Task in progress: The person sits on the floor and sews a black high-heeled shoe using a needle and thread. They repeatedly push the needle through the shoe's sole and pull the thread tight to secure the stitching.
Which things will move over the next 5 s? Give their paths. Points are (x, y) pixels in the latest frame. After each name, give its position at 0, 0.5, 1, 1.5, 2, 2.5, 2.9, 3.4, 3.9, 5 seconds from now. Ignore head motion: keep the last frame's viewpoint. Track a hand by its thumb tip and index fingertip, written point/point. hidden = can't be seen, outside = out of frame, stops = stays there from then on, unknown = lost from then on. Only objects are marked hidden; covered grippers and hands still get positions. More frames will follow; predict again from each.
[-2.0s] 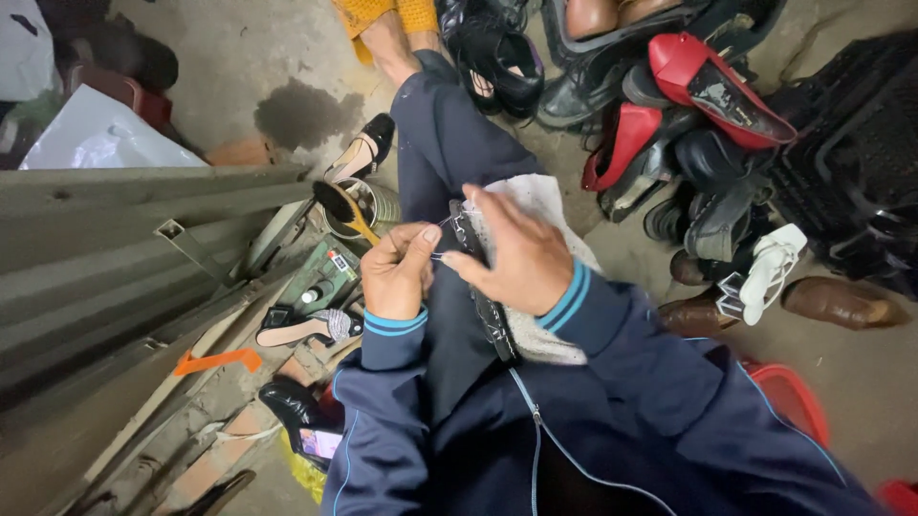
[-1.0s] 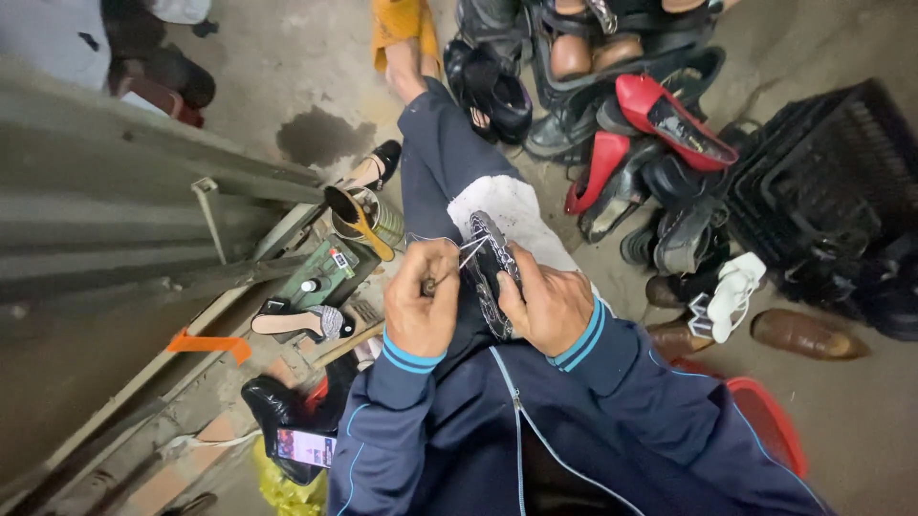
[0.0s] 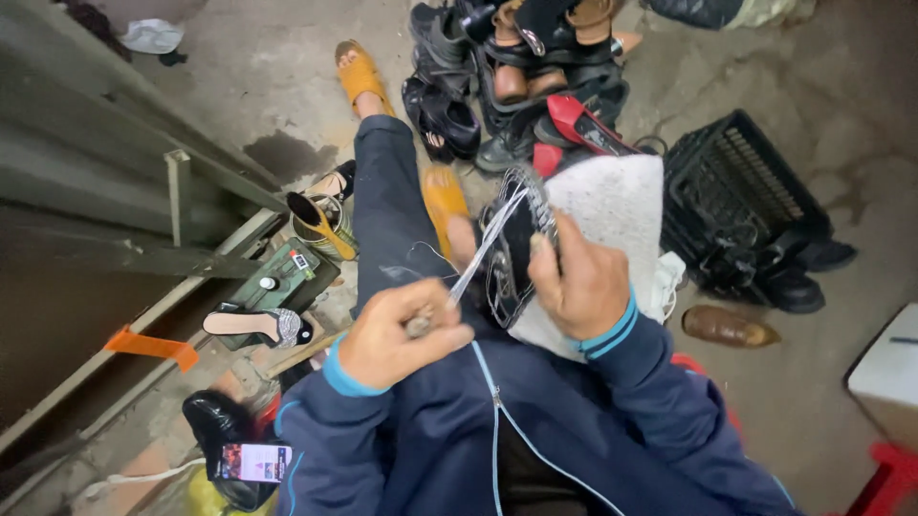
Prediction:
black shoe with white stitching: (516, 244) (548, 199) (496, 211) (469, 214) (462, 190) (456, 188) (458, 186) (474, 191) stops
stitching awl needle: (426, 321) (232, 402) (237, 377) (432, 204) (385, 189) (418, 191) (428, 186) (457, 175) (456, 163) (461, 157)
white thread: (485, 247) (395, 241) (354, 283) (449, 195) (439, 181) (416, 158) (474, 151) (425, 166) (467, 148) (471, 148)
left hand: (466, 329)/(453, 323) (243, 399)/(257, 421) (261, 366)/(244, 357) (444, 198)/(443, 195) (405, 185)/(410, 186) (441, 180)/(445, 170) (445, 171)/(446, 165) (465, 165)/(473, 160) (447, 181)/(455, 161) (441, 179)/(461, 158)
right hand: (540, 243)/(543, 212) (569, 199)/(572, 164) (503, 206)/(503, 171) (485, 197)/(479, 193) (577, 146)/(575, 169) (476, 165)/(468, 135) (479, 162)/(471, 131) (492, 189)/(514, 201) (490, 171)/(497, 177) (474, 184)/(488, 175)

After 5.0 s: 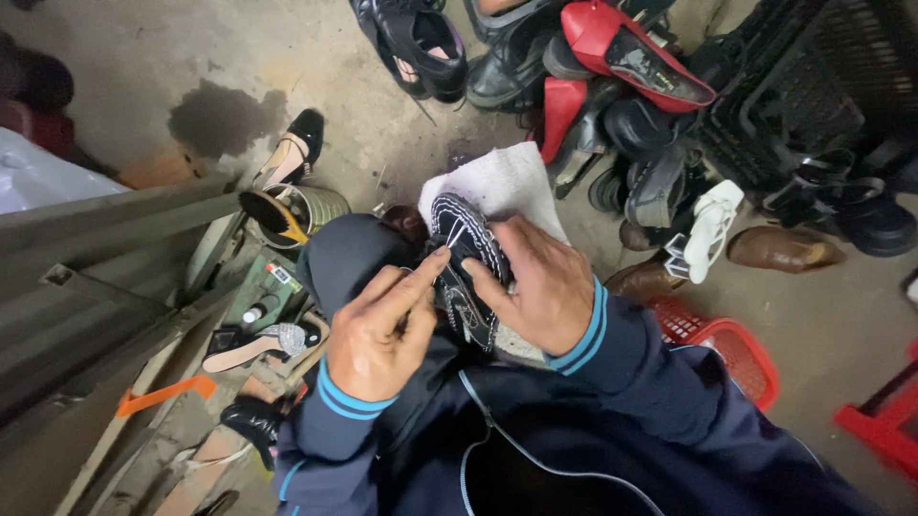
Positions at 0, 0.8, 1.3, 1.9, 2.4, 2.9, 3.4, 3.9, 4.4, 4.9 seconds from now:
black shoe with white stitching: (468, 272) (441, 258) (445, 293) (437, 301) (436, 296) (441, 318) (446, 289) stops
stitching awl needle: (443, 251) (416, 236) (395, 252) (388, 257) (308, 313) (332, 313) (388, 290) (403, 306) (383, 324) (276, 408)
white thread: (456, 232) (404, 310) (427, 253) (422, 250) (368, 276) (384, 288) (410, 250) (414, 255) (415, 271) (376, 266)
left hand: (420, 291)/(444, 258) (394, 260)/(422, 244) (379, 264)/(392, 263) (384, 266)/(390, 263) (335, 311)/(307, 337) (352, 300)/(365, 318) (404, 276)/(407, 271) (415, 286)/(407, 319) (410, 302)/(411, 313) (285, 413)/(285, 430)
right hand: (469, 264)/(488, 238) (424, 282)/(441, 243) (448, 264)/(448, 260) (442, 260)/(409, 223) (445, 251)/(423, 239) (516, 330)/(515, 335) (435, 291)/(441, 240) (449, 267)/(462, 249) (450, 274)/(466, 258) (441, 278)/(463, 265)

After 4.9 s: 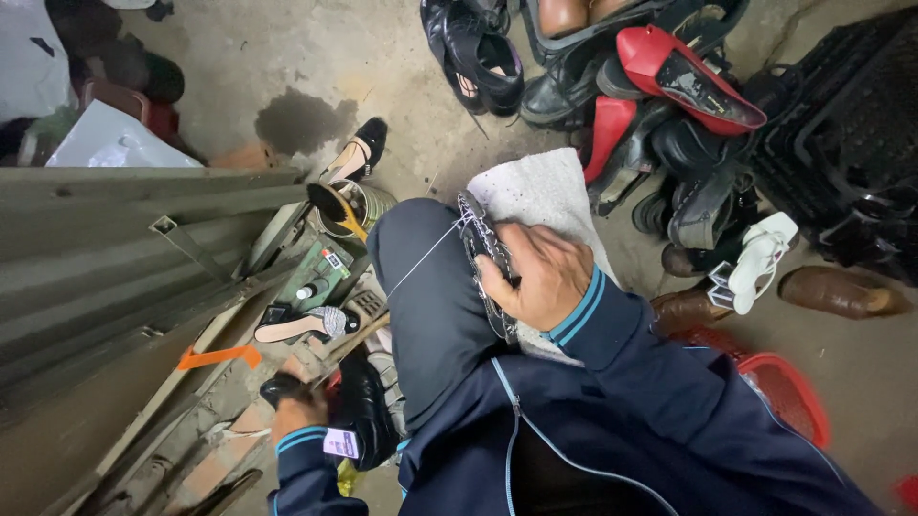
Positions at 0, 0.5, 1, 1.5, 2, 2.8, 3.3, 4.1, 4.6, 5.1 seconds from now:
black shoe with white stitching: (488, 265) (485, 272) (485, 267) (505, 257) (506, 262) (500, 261) (493, 262) (465, 276) (459, 278) (469, 276)
stitching awl needle: (313, 384) (438, 284) (457, 284) (489, 262) (494, 240) (482, 231) (470, 227) (437, 240) (404, 255) (428, 248)
white thread: (419, 264) (447, 235) (399, 281) (410, 275) (435, 252) (490, 220) (500, 313) (463, 235) (450, 250) (449, 236)
left hand: (320, 389)/(317, 407) (447, 267)/(422, 221) (460, 257)/(471, 233) (499, 255)/(502, 223) (481, 272)/(491, 243) (461, 267)/(482, 243) (443, 246)/(477, 229) (411, 260)/(429, 246) (396, 263)/(405, 250) (421, 253)/(430, 244)
right hand: (484, 256)/(505, 247) (622, 194)/(631, 211) (486, 281)/(503, 203) (514, 256)/(526, 239) (522, 238)/(535, 242) (504, 239)/(521, 241) (477, 258)/(500, 241) (559, 195)/(570, 187) (475, 263)/(473, 260) (477, 241)/(453, 226)

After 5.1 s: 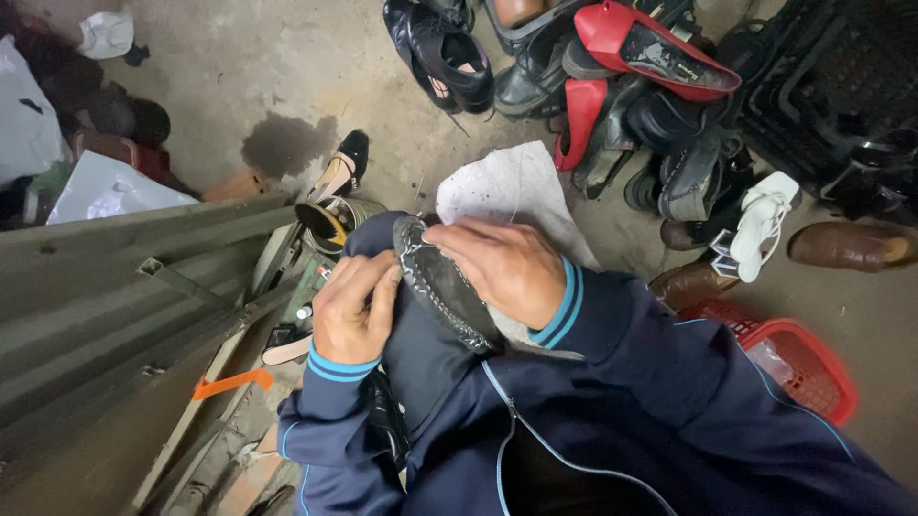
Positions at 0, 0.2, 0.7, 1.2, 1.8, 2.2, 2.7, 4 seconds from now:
black shoe with white stitching: (446, 284) (450, 284) (452, 280) (454, 279) (457, 282) (485, 263) stops
stitching awl needle: (400, 261) (406, 256) (354, 297) (378, 299) (398, 292) (427, 286) (459, 251) (401, 350)
white thread: (417, 248) (426, 244) (395, 261) (434, 238) (418, 257) (438, 242) (466, 239) (442, 273)
left hand: (393, 267)/(402, 257) (402, 260)/(409, 251) (389, 289)/(348, 315) (402, 291)/(388, 318) (406, 286)/(408, 312) (440, 276)/(436, 290) (461, 241)/(464, 236) (422, 351)/(395, 376)
right hand: (445, 249)/(420, 237) (451, 249)/(421, 223) (464, 247)/(441, 206) (609, 236)/(623, 231) (423, 308)/(421, 226) (491, 252)/(495, 226) (485, 253)/(499, 233) (486, 244)/(498, 231)

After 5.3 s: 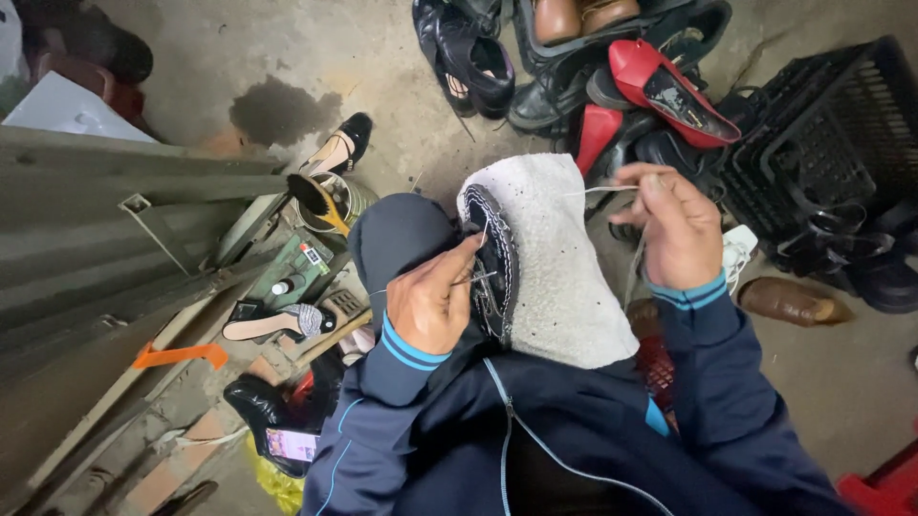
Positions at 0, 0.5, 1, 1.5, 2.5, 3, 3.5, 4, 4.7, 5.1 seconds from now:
black shoe with white stitching: (489, 264) (497, 259) (500, 261) (505, 262) (509, 260) (501, 254) (477, 273) (480, 278) (484, 273) (485, 271)
stitching awl needle: (475, 278) (481, 278) (488, 276) (505, 236) (497, 233) (485, 228) (445, 247) (425, 260) (451, 241) (365, 275)
white thread: (595, 191) (391, 286) (394, 289) (423, 277) (503, 224) (499, 228) (458, 244) (462, 255) (479, 237) (419, 251)
left hand: (460, 267)/(481, 243) (472, 263)/(491, 237) (479, 259)/(494, 232) (484, 268)/(504, 240) (465, 270)/(501, 243) (459, 244)/(487, 233) (408, 275)/(437, 261) (413, 269)/(426, 257) (454, 253)/(450, 244) (396, 276)/(353, 296)
right hand: (649, 180)/(640, 217) (505, 275)/(524, 237) (503, 256)/(549, 267) (523, 242)/(537, 242) (513, 247)/(529, 237) (488, 249)/(505, 233) (599, 195)/(609, 188) (486, 265)/(474, 261) (498, 250)/(478, 212) (507, 241)/(491, 213)

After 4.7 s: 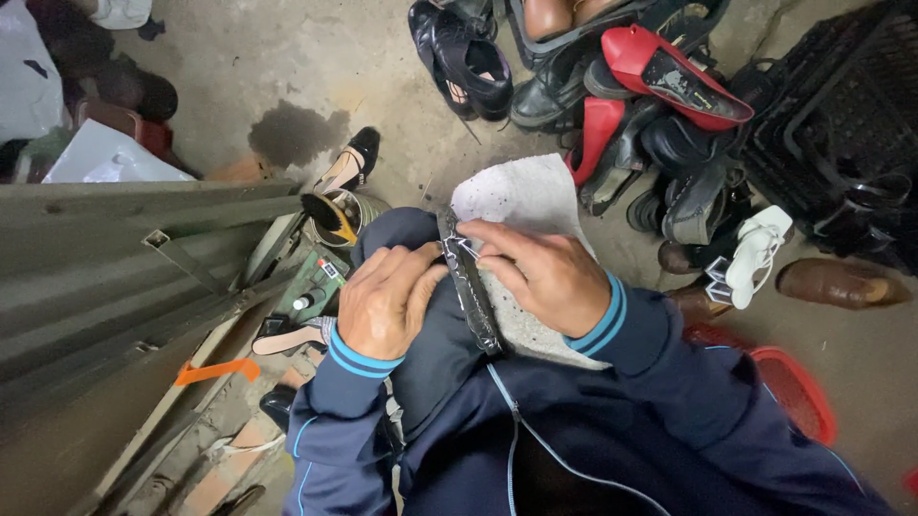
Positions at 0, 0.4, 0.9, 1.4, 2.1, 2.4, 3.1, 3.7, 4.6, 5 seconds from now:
black shoe with white stitching: (469, 284) (471, 282) (468, 288) (475, 278) (495, 280) (507, 285) (541, 260) (506, 271) (505, 263) (511, 258)
stitching awl needle: (440, 252) (368, 289) (390, 283) (430, 265) (455, 263) (470, 242) (278, 374) (461, 279) (488, 283) (503, 285)
white thread: (466, 247) (413, 264) (422, 267) (453, 244) (474, 244) (484, 232) (412, 273) (472, 239) (405, 316) (408, 309)
left hand: (443, 265)/(440, 256) (397, 288)/(358, 309) (381, 281)/(412, 303) (439, 259)/(443, 253) (462, 260)/(439, 293) (480, 241)/(474, 221) (287, 347)/(317, 336) (467, 265)/(448, 226) (485, 277)/(509, 246) (490, 272)/(516, 241)
right hand: (486, 258)/(462, 223) (496, 249)/(476, 222) (552, 346)/(564, 356) (458, 276)/(474, 225) (495, 247)/(502, 232) (513, 245)/(518, 239) (550, 227)/(550, 213) (513, 241)/(520, 222) (538, 280)/(538, 210) (526, 292)/(537, 248)

